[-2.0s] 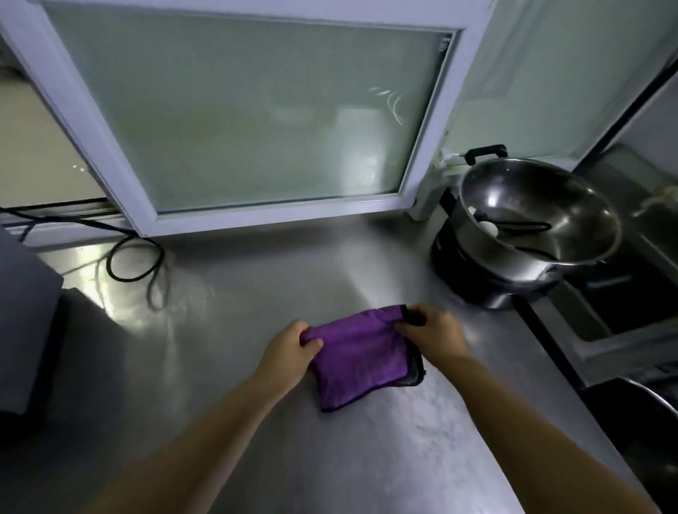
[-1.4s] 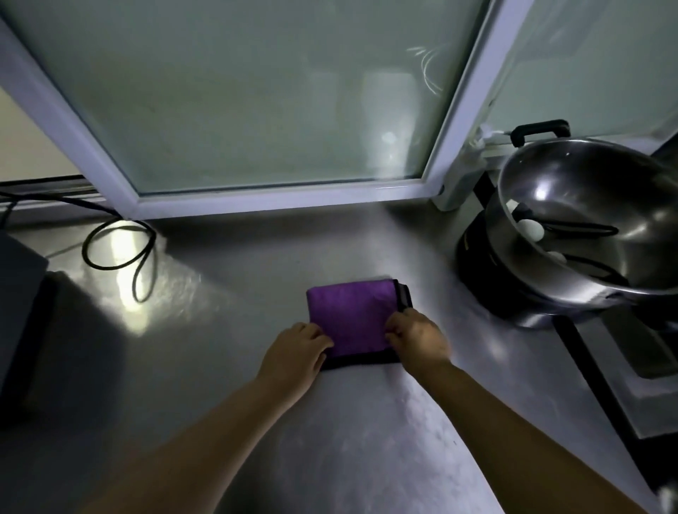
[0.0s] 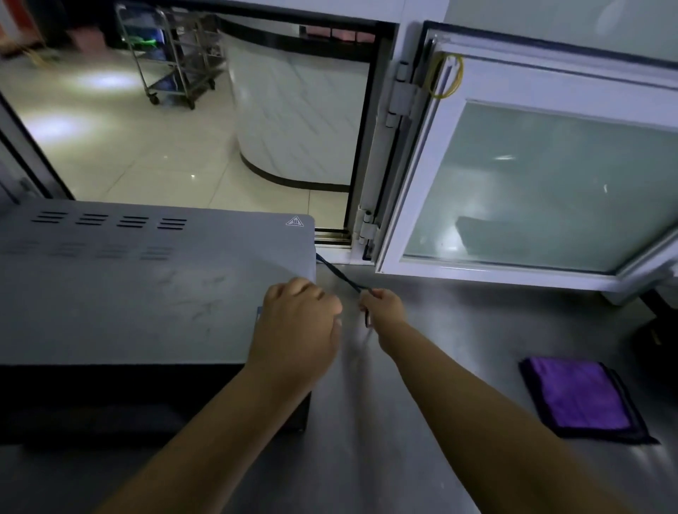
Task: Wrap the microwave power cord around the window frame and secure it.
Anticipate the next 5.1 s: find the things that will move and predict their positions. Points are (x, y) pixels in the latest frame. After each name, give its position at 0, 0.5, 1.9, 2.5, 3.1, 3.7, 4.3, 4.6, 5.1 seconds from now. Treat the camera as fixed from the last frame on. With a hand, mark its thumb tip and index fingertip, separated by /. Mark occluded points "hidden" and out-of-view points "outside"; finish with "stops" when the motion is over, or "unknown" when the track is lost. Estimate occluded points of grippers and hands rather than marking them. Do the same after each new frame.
black power cord: (350, 282) (419, 288) (380, 367) (345, 315) (356, 316) (437, 375) (478, 423) (433, 456) (471, 487)
left hand: (335, 311)/(336, 318) (376, 366)/(379, 362) (384, 380)/(380, 366) (367, 367)/(374, 381) (359, 404)/(358, 406) (432, 476)/(414, 452) (544, 472)/(532, 466) outside outside
right hand: (364, 296)/(360, 302) (507, 357)/(497, 353) (435, 402)/(417, 408) (397, 314)/(383, 302) (407, 305)/(400, 307) (629, 502)/(636, 506) outside outside outside

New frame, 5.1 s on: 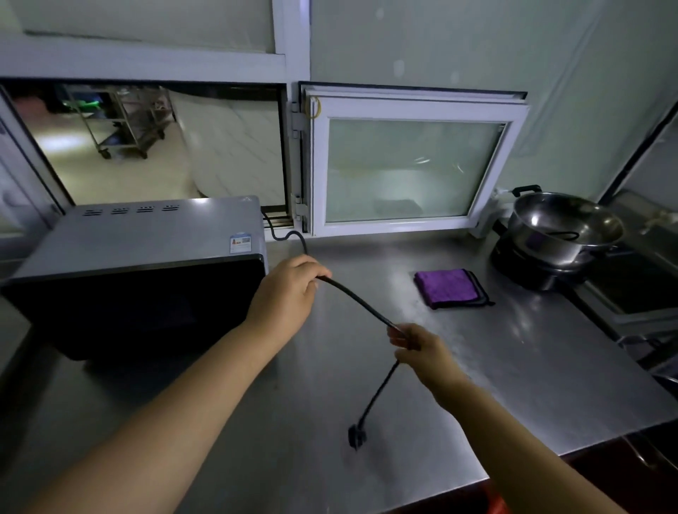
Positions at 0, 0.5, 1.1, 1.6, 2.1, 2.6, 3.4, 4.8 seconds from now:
black power cord: (344, 289) (331, 277) (348, 246) (367, 250) (354, 166) (367, 201) (384, 217) (374, 237)
left hand: (309, 279)/(325, 274) (298, 259)/(318, 237) (367, 289)/(357, 278) (354, 246)/(351, 244) (294, 170)/(308, 176) (346, 222)/(353, 206) (373, 239)/(365, 232) (361, 225)/(360, 226)
right hand: (397, 358)/(386, 334) (357, 305)/(343, 311) (350, 268)/(356, 266) (365, 260)/(378, 252) (387, 252)/(385, 259) (388, 204)/(385, 218) (373, 191)/(366, 196) (369, 246)/(363, 254)

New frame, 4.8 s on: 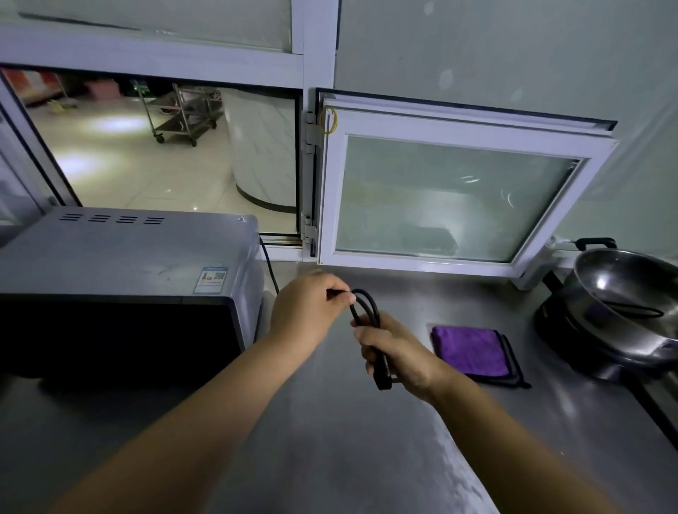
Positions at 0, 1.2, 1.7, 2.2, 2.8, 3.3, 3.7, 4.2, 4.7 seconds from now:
black power cord: (367, 313) (321, 247) (328, 243) (363, 261) (318, 279) (310, 277) (316, 279) (329, 220) (285, 202)
left hand: (351, 292)/(350, 292) (299, 250)/(303, 255) (277, 253)/(291, 251) (304, 288)/(308, 287) (308, 283)/(309, 274) (298, 293)/(306, 285) (286, 283)/(296, 277) (291, 219)/(291, 225) (270, 197)/(270, 197)
right hand: (352, 331)/(350, 328) (313, 261)/(317, 254) (313, 245)/(317, 243) (351, 254)/(350, 256) (313, 286)/(312, 294) (307, 278)/(309, 284) (311, 285)/(307, 290) (315, 226)/(319, 225) (280, 205)/(274, 200)

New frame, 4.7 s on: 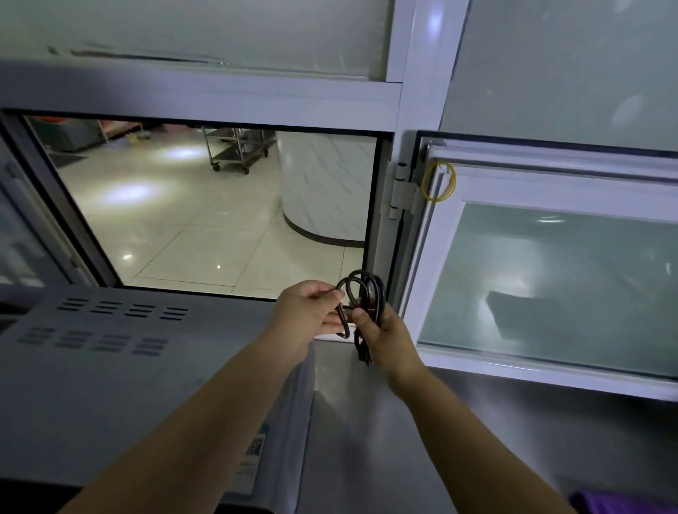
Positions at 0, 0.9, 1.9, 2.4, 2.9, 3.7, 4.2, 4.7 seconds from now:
black power cord: (362, 303) (328, 359) (353, 355) (361, 310) (359, 309) (327, 302) (329, 291) (341, 288)
left hand: (339, 294)/(339, 294) (341, 358)/(321, 373) (364, 369)/(354, 384) (371, 333)/(368, 302) (346, 292)/(361, 289) (319, 288)/(333, 282) (361, 308)/(364, 295) (356, 303)/(351, 322)
right hand: (355, 308)/(347, 303) (327, 350)/(327, 343) (353, 344)/(351, 339) (352, 323)/(343, 304) (334, 339)/(346, 307) (335, 331)/(340, 317) (340, 320)/(340, 314) (376, 280)/(368, 273)

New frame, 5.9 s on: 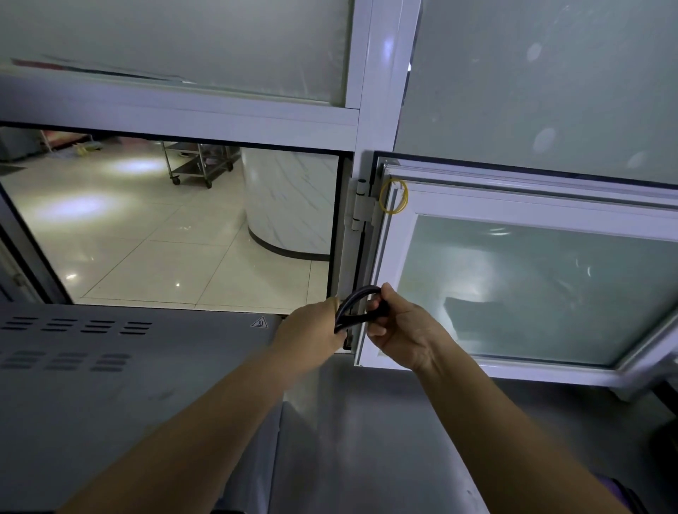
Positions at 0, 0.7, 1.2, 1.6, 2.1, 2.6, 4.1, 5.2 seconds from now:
black power cord: (355, 311) (348, 318) (340, 307) (327, 296) (314, 289) (315, 290) (318, 293) (339, 316)
yellow rubber band: (394, 196) (394, 196) (395, 195) (392, 187) (386, 219) (341, 329) (336, 336) (363, 304)
left hand: (341, 327)/(335, 320) (338, 331)/(331, 329) (331, 327)/(329, 326) (325, 322)/(317, 332) (320, 316)/(315, 323) (323, 317)/(328, 313) (325, 323)/(328, 321) (336, 343)/(332, 341)
right hand: (377, 286)/(372, 298) (374, 293)/(358, 314) (402, 193)/(404, 199) (396, 192)/(395, 201) (390, 226)/(394, 228) (343, 330)/(350, 332) (344, 337)/(341, 342) (354, 284)/(354, 301)

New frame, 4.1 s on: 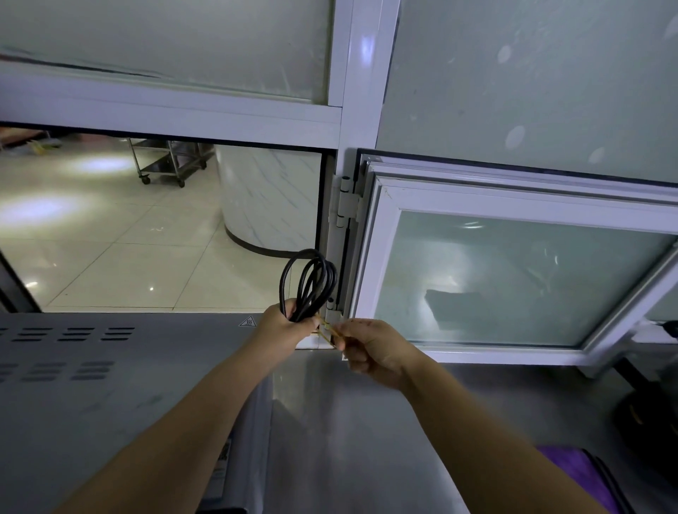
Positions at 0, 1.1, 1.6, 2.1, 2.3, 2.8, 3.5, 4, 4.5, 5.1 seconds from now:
black power cord: (307, 289) (328, 311) (337, 333) (334, 307) (316, 293) (311, 288) (345, 317) (346, 356) (352, 342) (310, 387)
yellow rubber band: (326, 331) (352, 299) (337, 317) (330, 304) (319, 308) (332, 302) (341, 331) (340, 351) (344, 341) (305, 384)
left hand: (315, 319)/(318, 317) (326, 338)/(322, 336) (331, 340)/(328, 329) (324, 331)/(322, 324) (315, 322)/(315, 321) (314, 316)/(310, 313) (325, 333)/(325, 328) (317, 346)/(331, 333) (328, 352)/(328, 335) (273, 362)/(280, 318)
right hand: (334, 332)/(332, 337) (343, 279)/(343, 296) (336, 311)/(349, 320) (338, 309)/(341, 307) (331, 330)/(330, 341) (377, 310)/(376, 300) (377, 291)/(348, 295) (345, 339)/(352, 349) (374, 329)/(368, 332) (331, 422)/(331, 403)

